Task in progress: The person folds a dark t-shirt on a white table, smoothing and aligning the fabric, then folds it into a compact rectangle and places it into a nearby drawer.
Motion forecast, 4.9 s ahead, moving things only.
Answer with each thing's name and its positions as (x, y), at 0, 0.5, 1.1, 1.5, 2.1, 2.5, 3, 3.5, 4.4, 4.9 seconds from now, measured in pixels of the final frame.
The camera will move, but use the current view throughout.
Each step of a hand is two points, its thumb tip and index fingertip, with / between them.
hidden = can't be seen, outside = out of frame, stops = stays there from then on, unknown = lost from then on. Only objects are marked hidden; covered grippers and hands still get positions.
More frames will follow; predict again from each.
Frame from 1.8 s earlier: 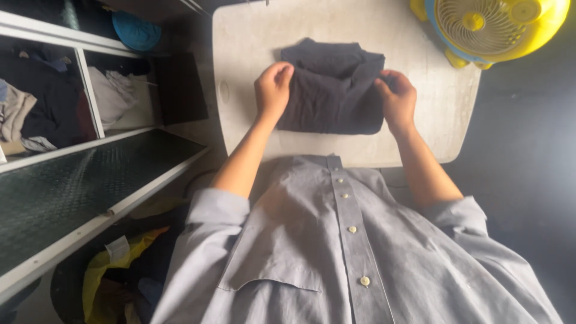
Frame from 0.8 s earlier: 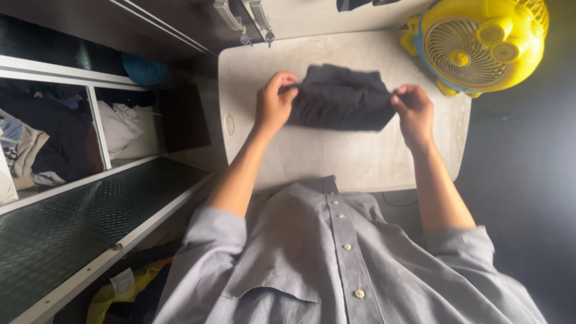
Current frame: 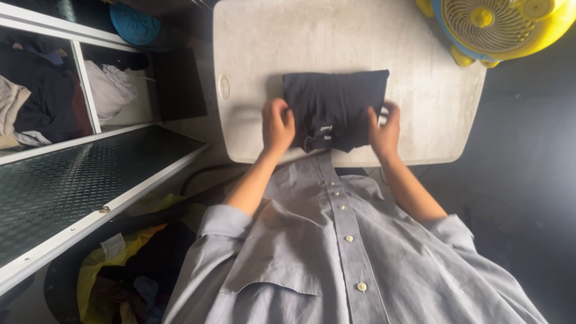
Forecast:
left hand: (289, 112)/(286, 107) (294, 94)/(287, 93) (314, 95)/(311, 79) (325, 99)/(316, 73) (327, 99)/(316, 70) (326, 107)/(322, 81) (315, 130)/(321, 107) (324, 112)/(325, 92) (337, 83)/(330, 59) (314, 111)/(313, 86)
right hand: (369, 110)/(386, 102) (374, 80)/(388, 81) (355, 91)/(370, 74) (330, 97)/(349, 73) (331, 96)/(351, 71) (328, 99)/(351, 74) (337, 120)/(354, 100) (338, 103)/(353, 84) (334, 83)/(348, 66) (343, 104)/(360, 85)

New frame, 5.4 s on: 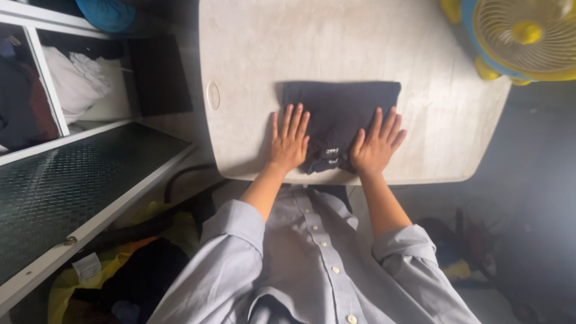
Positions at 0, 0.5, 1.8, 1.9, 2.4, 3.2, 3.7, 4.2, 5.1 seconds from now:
dark t-shirt: (338, 124) (339, 126) (363, 129) (360, 130) (337, 139) (126, 172) (0, 218) outside hidden
left hand: (307, 138)/(306, 112) (297, 155)/(279, 139) (327, 160)/(314, 168) (337, 162)/(325, 167) (292, 155)/(280, 151) (93, 229)/(73, 224) outside outside unknown
right hand: (361, 129)/(381, 109) (372, 118)/(391, 96) (409, 121)/(439, 94) (403, 114)/(430, 83) (379, 148)/(377, 131) (163, 159)/(154, 145) (15, 203)/outside outside unknown

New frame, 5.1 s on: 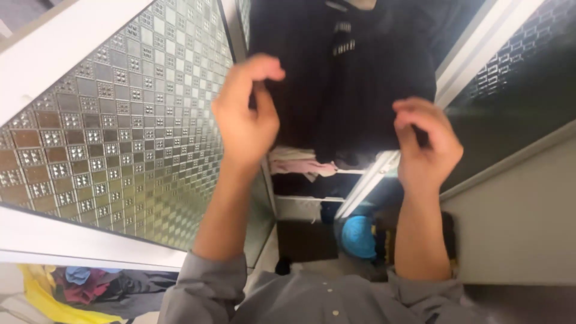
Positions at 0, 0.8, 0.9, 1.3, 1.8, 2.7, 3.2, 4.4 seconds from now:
dark t-shirt: (345, 72) (323, 60) (323, 56) (316, 59) (308, 62) (296, 71) stops
left hand: (255, 86)/(273, 65) (267, 101)/(281, 58) (268, 92)/(284, 54) (272, 112)/(283, 61) (274, 109)/(285, 85) (265, 107)/(269, 92) (294, 71)/(286, 39) (283, 180)/(282, 157)
right hand: (396, 114)/(402, 115) (360, 86)/(361, 66) (360, 82)/(363, 62) (355, 83)/(358, 63) (322, 116)/(316, 73) (328, 112)/(321, 81) (298, 91)/(310, 53) (341, 167)/(357, 142)

